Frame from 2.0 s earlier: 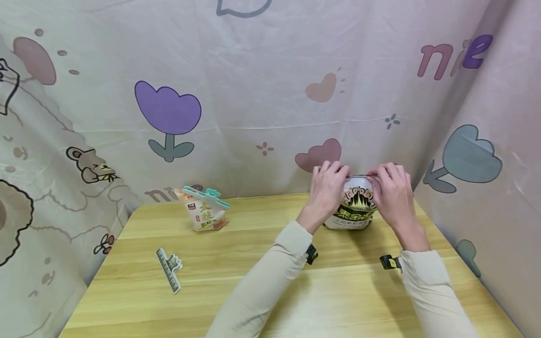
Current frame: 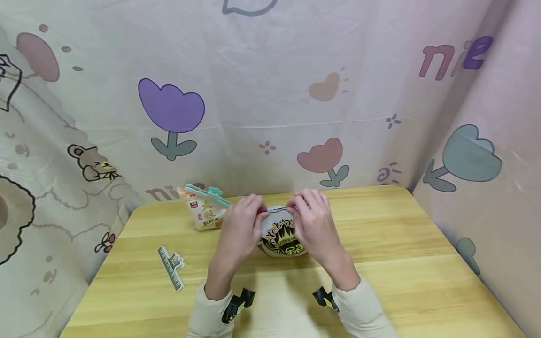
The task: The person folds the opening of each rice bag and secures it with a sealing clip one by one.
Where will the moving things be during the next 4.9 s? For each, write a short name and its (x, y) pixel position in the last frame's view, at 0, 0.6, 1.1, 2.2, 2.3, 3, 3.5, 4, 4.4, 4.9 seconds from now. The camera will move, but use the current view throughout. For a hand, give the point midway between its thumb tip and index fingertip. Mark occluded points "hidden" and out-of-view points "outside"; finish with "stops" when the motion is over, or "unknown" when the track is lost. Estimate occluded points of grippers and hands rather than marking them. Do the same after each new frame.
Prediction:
left hand: (261, 215) (262, 212) (264, 210) (250, 214) (249, 213) (243, 219) (246, 223) (249, 217) (256, 217) (259, 214)
right hand: (283, 209) (283, 207) (286, 206) (273, 206) (272, 206) (259, 211) stops

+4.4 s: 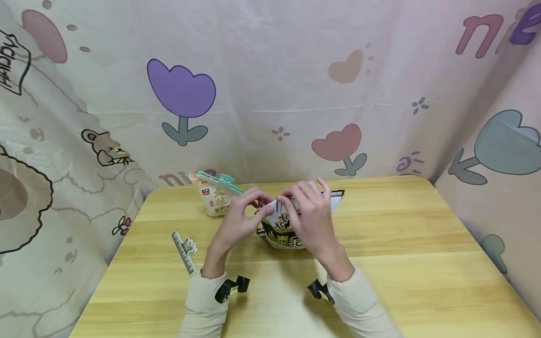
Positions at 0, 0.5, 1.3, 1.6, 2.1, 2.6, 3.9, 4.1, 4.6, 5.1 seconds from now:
left hand: (268, 207) (271, 203) (266, 203) (259, 207) (254, 211) (251, 213) (257, 211) (253, 213) (252, 215) (235, 224)

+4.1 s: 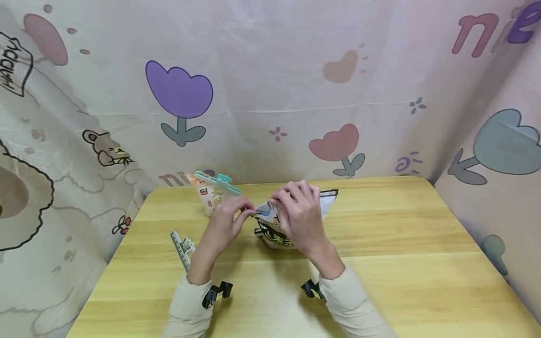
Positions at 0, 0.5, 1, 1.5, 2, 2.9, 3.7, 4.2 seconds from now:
gray and white sealing clip: (183, 250) (183, 250) (183, 250) (183, 250) (183, 250) (194, 256) (205, 247) (205, 251)
left hand: (249, 213) (248, 214) (232, 223) (216, 230) (193, 246) (183, 247) (191, 241) (189, 245)

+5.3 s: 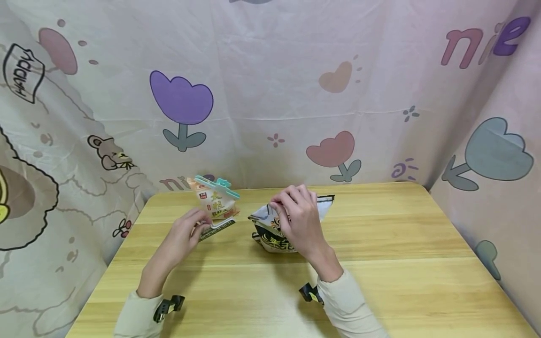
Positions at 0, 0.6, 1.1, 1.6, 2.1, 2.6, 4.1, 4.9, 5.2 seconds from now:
gray and white sealing clip: (216, 228) (219, 220) (224, 205) (226, 205) (231, 208) (234, 207) (248, 207) (254, 210) (257, 210)
left hand: (202, 227) (206, 214) (211, 200) (214, 200) (221, 207) (224, 207) (236, 206) (242, 207) (246, 208)
right hand: (264, 205) (264, 205) (264, 205) (263, 205) (263, 205) (264, 205) (266, 205) (269, 205) (277, 204)

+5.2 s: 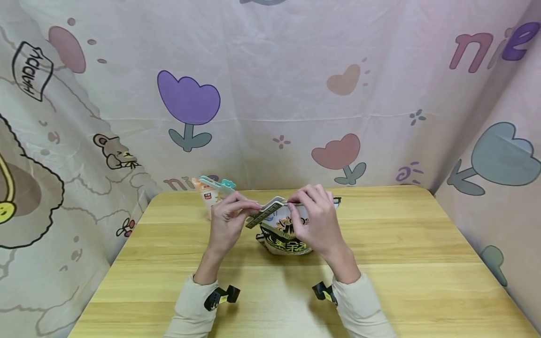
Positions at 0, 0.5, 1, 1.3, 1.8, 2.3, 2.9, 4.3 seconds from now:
white rice bag with black and gold print: (287, 228) (288, 228) (288, 228) (288, 228) (288, 227) (290, 228) (294, 225) (284, 191)
gray and white sealing clip: (265, 212) (267, 212) (270, 212) (271, 212) (272, 211) (275, 207) hidden hidden
left hand: (252, 210) (255, 210) (259, 209) (259, 209) (261, 210) (266, 208) (293, 200) (277, 159)
right hand: (284, 206) (286, 205) (290, 204) (289, 203) (290, 204) (299, 202) (309, 198) (291, 155)

